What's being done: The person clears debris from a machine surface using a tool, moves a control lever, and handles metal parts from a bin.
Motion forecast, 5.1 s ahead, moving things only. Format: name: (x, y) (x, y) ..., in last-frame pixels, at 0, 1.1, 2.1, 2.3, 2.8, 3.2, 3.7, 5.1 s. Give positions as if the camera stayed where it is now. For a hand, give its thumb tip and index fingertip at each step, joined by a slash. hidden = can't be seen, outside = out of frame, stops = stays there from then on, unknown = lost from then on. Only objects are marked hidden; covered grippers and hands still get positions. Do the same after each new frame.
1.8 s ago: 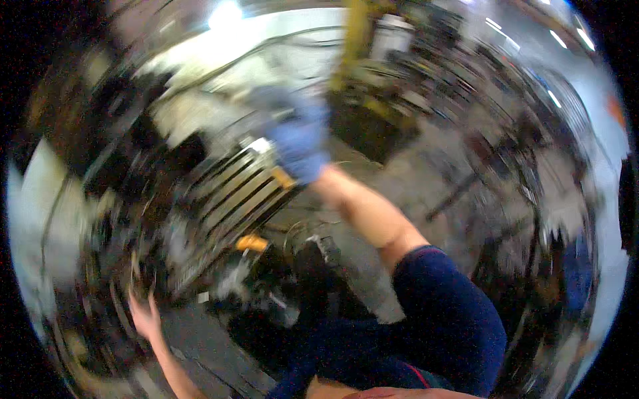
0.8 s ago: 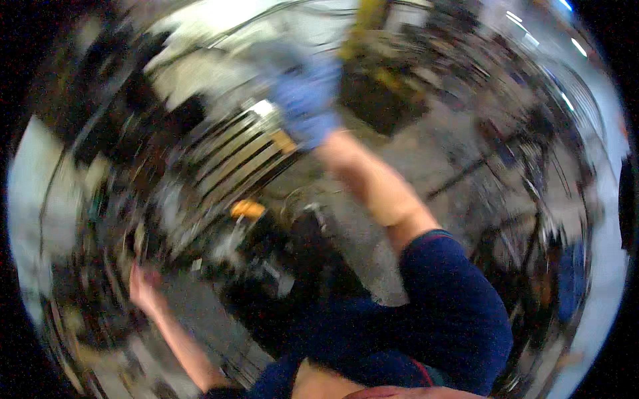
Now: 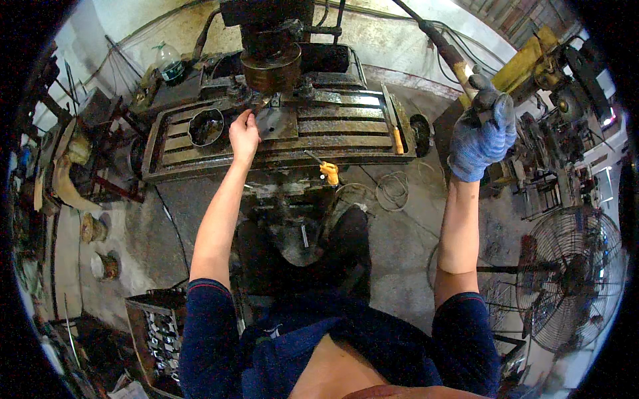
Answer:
long machine feed lever: (447, 52) (430, 60) (462, 28) (468, 12) outside outside stops
wooden-handled oil brush: (259, 110) (263, 122) (268, 107) (267, 106) (232, 110) (201, 126) stops
yellow air blow gun: (327, 172) (327, 172) (327, 172) (327, 172) (327, 172) (327, 172) (333, 165) (260, 264)
left hand: (252, 114)/(251, 110) (249, 132)/(253, 127) (259, 118)/(259, 112) (257, 117)/(258, 111) (223, 126)/(221, 118) (203, 144)/(197, 133) (172, 183)/(164, 172) (210, 238)/(212, 224)
right hand: (503, 98)/(485, 87) (472, 116)/(457, 124) (527, 64)/(517, 49) (538, 40)/(527, 28) (536, 20)/(538, 4) (365, 174)/(370, 167) (327, 177)/(334, 170) (280, 268)/(289, 252)

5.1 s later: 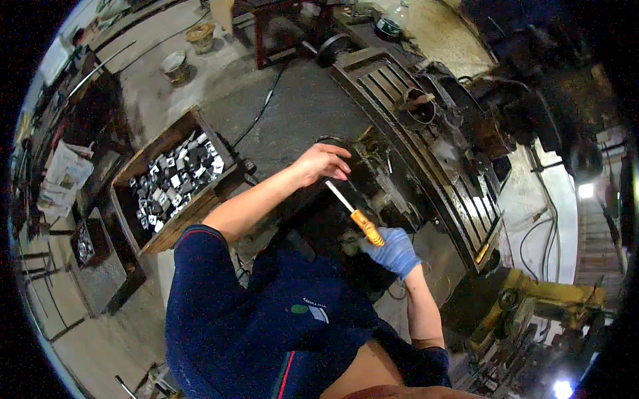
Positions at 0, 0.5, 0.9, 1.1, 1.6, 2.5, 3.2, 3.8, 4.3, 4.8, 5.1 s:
long machine feed lever: (609, 221) (609, 221) (609, 221) (609, 221) (609, 221) (609, 221) (609, 221) (609, 221) (609, 221) (579, 238) (579, 237)
yellow air blow gun: (364, 225) (375, 226) (375, 230) (373, 230) (367, 227) (434, 215) (438, 221) stops
small square metal block: hidden hidden hidden (193, 133) (174, 116) (392, 162) (457, 152) (466, 147) (463, 144) stops
left hand: (339, 162)/(347, 156) (185, 136)/(181, 131) (194, 132)/(189, 132) (195, 134)/(188, 133) (166, 120)/(182, 111) (387, 161)/(384, 154) (445, 154)/(451, 146) (455, 148)/(457, 141) (451, 143)/(451, 134) stops
right hand: (364, 241)/(376, 238) (370, 246)/(379, 238) (367, 248)/(379, 241) (364, 251)/(373, 237) (360, 246)/(369, 234) (425, 231)/(425, 229) (441, 245)/(440, 246) (444, 274)/(444, 273) unknown

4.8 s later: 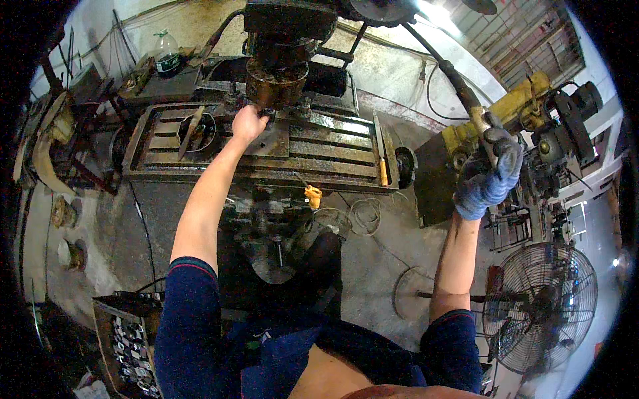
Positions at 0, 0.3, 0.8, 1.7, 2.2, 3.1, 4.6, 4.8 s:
long machine feed lever: (458, 83) (459, 81) (461, 83) (446, 101) (433, 105) (450, 86) hidden (528, 39)
yellow air blow gun: (313, 195) (313, 195) (313, 195) (313, 195) (313, 195) (313, 195) (317, 187) (322, 176)
left hand: (266, 119)/(257, 117) (265, 118)/(254, 117) (266, 118)/(254, 120) (204, 173)/(207, 158) (90, 260)/(87, 250) (119, 308)/(112, 304) (92, 247)/(95, 246) (99, 246)/(103, 249)
right hand: (509, 148)/(500, 131) (508, 137)/(503, 125) (491, 142)/(493, 130) (477, 151)/(461, 142) (451, 149)/(451, 144) (487, 139)/(483, 128) (307, 200)/(317, 193) (314, 196)/(329, 183)

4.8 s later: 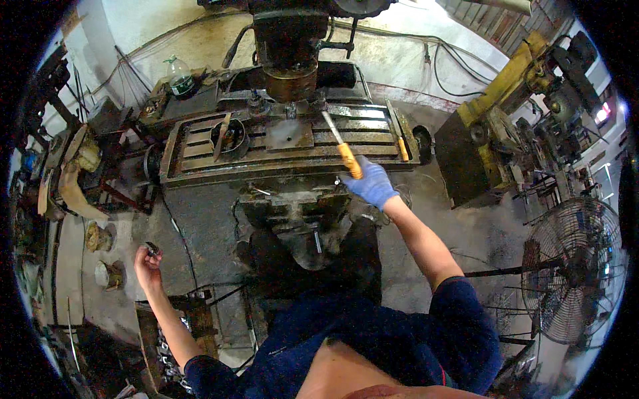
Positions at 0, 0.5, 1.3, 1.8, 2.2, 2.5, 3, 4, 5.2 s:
long machine feed lever: (494, 2) (494, 2) (494, 2) (494, 2) (494, 2) (494, 2) (456, 41) (439, 53) (437, 57)
wooden-handled oil brush: (222, 136) (222, 136) (222, 136) (222, 136) (222, 136) (222, 136) (222, 136) (223, 133) (278, 115)
yellow air blow gun: (347, 158) (313, 141) (347, 159) (342, 176) stops
small square metal block: (152, 249) (167, 250) (276, 140) (284, 122) (289, 113) (283, 112) (287, 112) stops
left hand: (143, 249)/(146, 251) (160, 242)/(164, 243) (283, 145)/(280, 143) (285, 127)/(282, 121) (290, 120)/(284, 113) (288, 118)/(278, 113) (289, 117)/(280, 116) (224, 149)/(215, 132) (273, 120)/(271, 117)
right hand: (343, 177)/(355, 165) (320, 157)/(330, 155) (344, 175)/(348, 169) (374, 194)/(378, 193) (412, 192)/(414, 190) (495, 63)/(491, 52) (513, 77)/(506, 72) (490, 94)/(479, 85) (485, 100)/(470, 95)

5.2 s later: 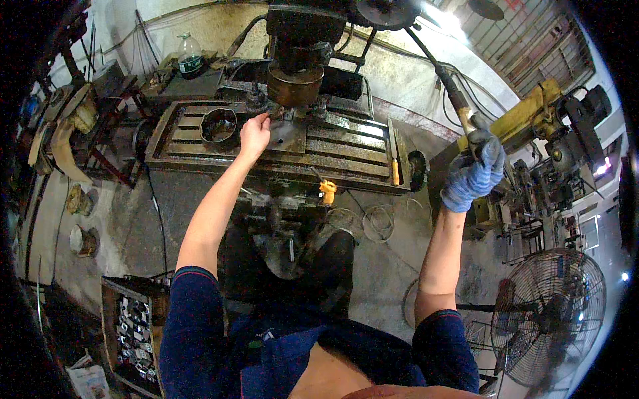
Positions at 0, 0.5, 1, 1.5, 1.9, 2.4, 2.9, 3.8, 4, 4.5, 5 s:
long machine feed lever: (450, 86) (441, 91) (439, 99) (452, 93) (460, 88) (499, 53) (503, 27) stops
wooden-handled oil brush: (275, 115) (280, 123) (281, 129) (278, 122) (282, 119) (280, 117) (213, 118) (217, 126) stops
yellow air blow gun: (327, 190) (327, 190) (327, 190) (327, 190) (327, 190) (327, 190) (327, 190) (352, 180) (382, 162) (344, 165) (315, 168)
small square metal block: hidden hidden hidden hidden hidden hidden hidden (124, 322) (137, 338) (142, 336) (129, 315)
left hand: (268, 119)/(267, 115) (268, 127)/(269, 124) (268, 133)/(269, 128) (266, 132)/(267, 125) (271, 127)/(271, 118) (268, 127)/(267, 118) (209, 132)/(208, 120) (128, 334)/(120, 323) (144, 345)/(135, 337) (150, 344)/(145, 341) (136, 318)/(128, 313)
right hand: (492, 141)/(477, 132) (479, 148)/(461, 142) (469, 151)/(459, 135) (479, 143)/(478, 124) (491, 127)/(496, 113) (546, 71)/(541, 60) (415, 170)/(418, 162) (339, 179)/(350, 176) (366, 163)/(381, 153) (348, 169)/(357, 171) (322, 186)/(342, 184)

